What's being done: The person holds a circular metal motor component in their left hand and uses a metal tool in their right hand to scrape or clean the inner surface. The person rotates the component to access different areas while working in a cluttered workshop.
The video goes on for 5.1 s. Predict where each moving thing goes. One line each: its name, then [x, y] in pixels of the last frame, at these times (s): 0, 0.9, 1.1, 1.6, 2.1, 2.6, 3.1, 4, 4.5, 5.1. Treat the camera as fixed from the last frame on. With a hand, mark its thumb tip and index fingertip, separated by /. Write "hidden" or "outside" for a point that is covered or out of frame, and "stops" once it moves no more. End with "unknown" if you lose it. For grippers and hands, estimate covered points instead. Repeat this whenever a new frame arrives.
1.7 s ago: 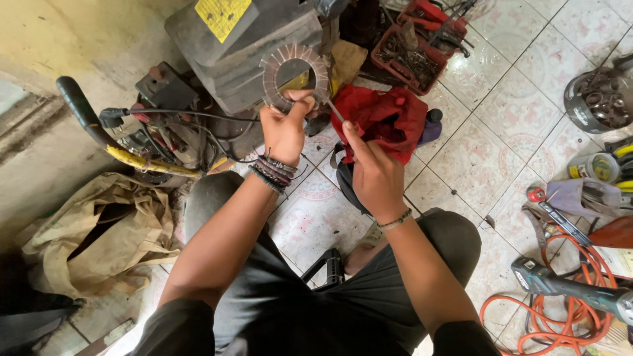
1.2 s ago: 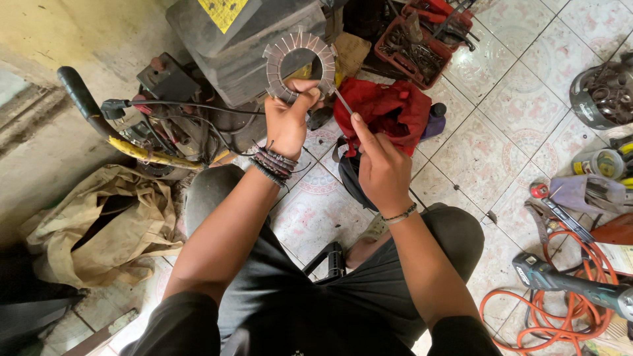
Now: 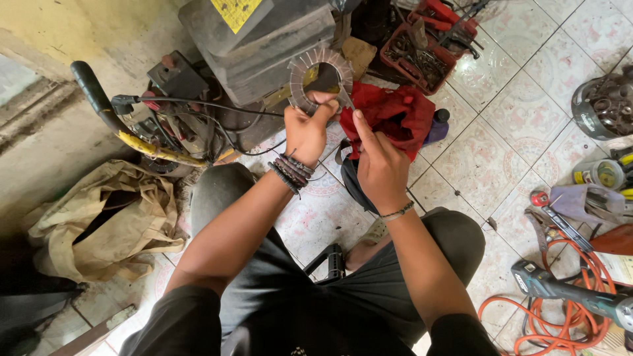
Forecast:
grooved metal clutch plate ring: [320, 81] [307, 73] [307, 72] [308, 72] [306, 63] [323, 84] [325, 78] [327, 83] [296, 65] [310, 67]
thin flat metal blade: [351, 104] [348, 108] [348, 107] [347, 106] [363, 102] [348, 105] [364, 101] [355, 102] [343, 115] [352, 108]
left hand: [334, 102]/[335, 95] [321, 92]/[323, 86] [322, 92]/[324, 85] [323, 93]/[325, 85] [320, 88]/[323, 80] [327, 101]/[330, 92] [336, 103]/[339, 95] [340, 102]/[342, 96] [310, 83]/[316, 83] [321, 88]/[326, 85]
right hand: [371, 141]/[355, 112] [370, 143]/[352, 116] [370, 142]/[352, 114] [370, 140]/[352, 113] [381, 141]/[369, 115] [372, 135]/[354, 115] [379, 135]/[367, 110] [368, 137]/[357, 109] [367, 151]/[352, 123] [375, 143]/[361, 119]

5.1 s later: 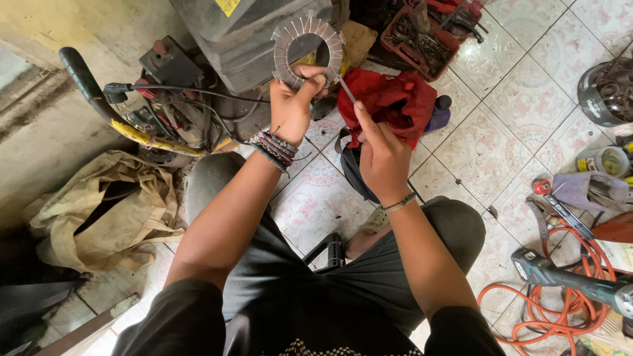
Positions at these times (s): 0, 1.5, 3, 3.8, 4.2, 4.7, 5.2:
grooved metal clutch plate ring: [308, 53] [315, 62] [325, 72] [310, 54] [320, 61] [320, 62] [329, 75]
left hand: [319, 75]/[324, 72] [330, 83]/[332, 76] [331, 96]/[337, 93] [325, 80]/[329, 72] [333, 85]/[335, 78] [332, 85]/[334, 77] [340, 93]/[341, 85]
right hand: [375, 132]/[360, 108] [364, 128]/[349, 98] [381, 132]/[359, 110] [377, 128]/[364, 103] [379, 129]/[365, 104] [372, 134]/[360, 105] [370, 131]/[357, 97]

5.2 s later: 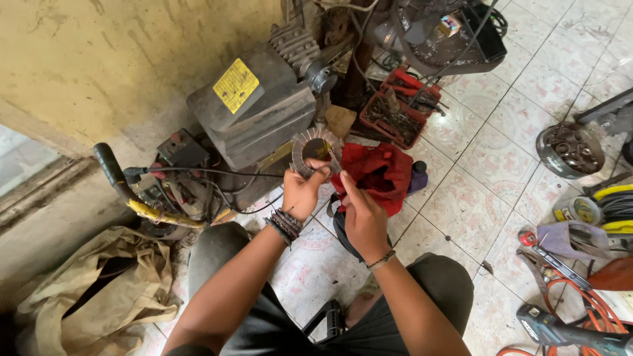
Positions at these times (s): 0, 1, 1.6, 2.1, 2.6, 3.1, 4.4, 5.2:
grooved metal clutch plate ring: [316, 154] [342, 171] [313, 180] [287, 203] [287, 196] [270, 147] [267, 151] [284, 158]
thin flat metal blade: [339, 166] [376, 164] [340, 168] [314, 188] [313, 181] [309, 160] [298, 166] [297, 170]
left hand: [327, 168]/[327, 162] [349, 190]/[351, 185] [320, 193]/[321, 194] [301, 218]/[301, 213] [301, 214]/[303, 209] [285, 167]/[287, 164] [280, 172]/[282, 170] [291, 179]/[294, 180]
right hand: [354, 198]/[340, 171] [367, 189]/[384, 165] [335, 191]/[350, 161] [313, 209]/[320, 180] [310, 203]/[316, 176] [322, 188]/[314, 167] [313, 194]/[303, 172] [319, 194]/[303, 175]

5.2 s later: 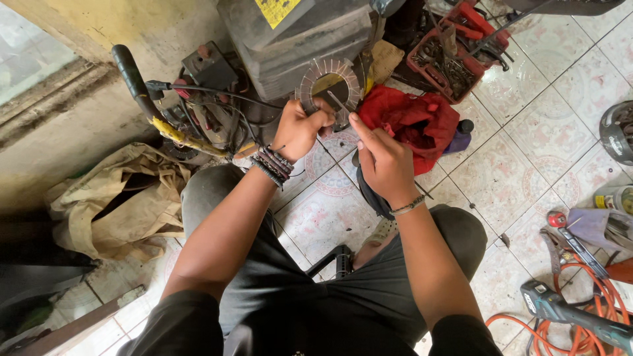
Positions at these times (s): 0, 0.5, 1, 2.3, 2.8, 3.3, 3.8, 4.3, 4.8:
grooved metal clutch plate ring: [329, 91] [311, 74] [327, 91] [325, 93] [321, 92] [306, 79] [316, 97] [305, 95] [314, 99]
thin flat metal blade: [344, 108] [359, 104] [348, 111] [349, 112] [345, 114] [363, 107] [352, 123] stops
left hand: [333, 119]/[337, 120] [317, 104]/[321, 106] [327, 118]/[330, 120] [323, 119]/[324, 125] [317, 116]/[319, 120] [306, 106]/[310, 109] [312, 122]/[313, 127] [300, 119]/[301, 122] [309, 124]/[309, 129]
right hand: [364, 140]/[351, 116] [372, 137]/[364, 110] [368, 145]/[356, 122] [367, 143]/[355, 121] [367, 148]/[353, 126] [377, 144]/[369, 116] [369, 156]/[360, 135] stops

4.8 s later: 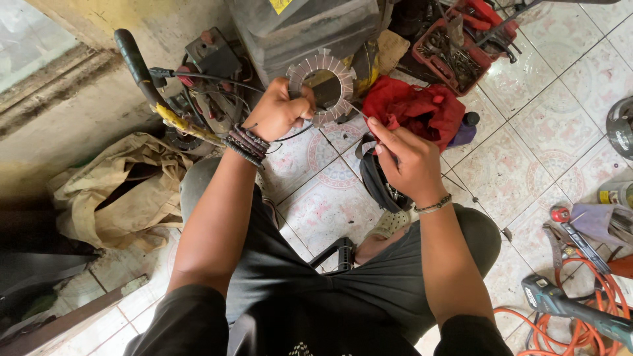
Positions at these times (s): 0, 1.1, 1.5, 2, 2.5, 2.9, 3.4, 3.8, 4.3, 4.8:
grooved metal clutch plate ring: [320, 87] [319, 103] [326, 115] [335, 109] [338, 110] [326, 66] [327, 65] [327, 68] [343, 82] [324, 67]
thin flat metal blade: [362, 114] [361, 122] [360, 126] [401, 135] [401, 134] [386, 108] [369, 99] [365, 100] [366, 94] [362, 98]
left hand: [315, 112]/[315, 118] [308, 125]/[303, 130] [314, 135]/[306, 138] [322, 129]/[319, 134] [327, 132]/[327, 135] [336, 93]/[336, 100] [342, 89]/[343, 83] [341, 91]/[343, 86] [355, 106]/[357, 104] [339, 92]/[343, 89]
right hand: [380, 144]/[369, 122] [383, 148]/[370, 129] [394, 144]/[367, 128] [399, 136]/[388, 132] [400, 130]/[388, 128] [394, 127]/[393, 115] [384, 128]/[373, 107] [384, 130]/[370, 106] stops

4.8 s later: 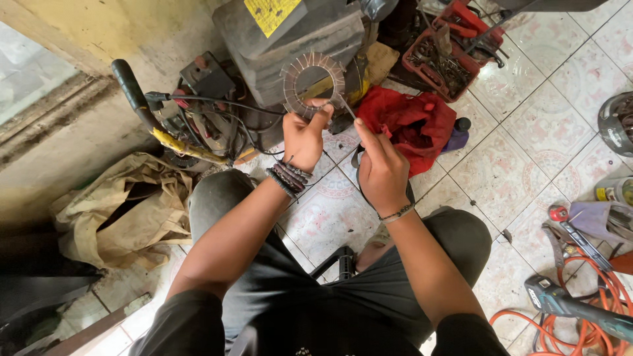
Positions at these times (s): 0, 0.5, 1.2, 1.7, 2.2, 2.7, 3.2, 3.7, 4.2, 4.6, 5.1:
grooved metal clutch plate ring: [314, 85] [320, 92] [311, 84] [312, 82] [305, 78] [307, 76] [313, 78] [317, 83] [318, 89] [326, 92] [314, 86]
left hand: [329, 108]/[333, 105] [335, 113]/[337, 108] [327, 106]/[330, 102] [328, 105]/[330, 102] [321, 99]/[323, 95] [321, 100]/[322, 104] [329, 104]/[330, 99] [332, 107]/[333, 102] [335, 110]/[337, 108] [339, 115]/[342, 113] [329, 104]/[333, 102]

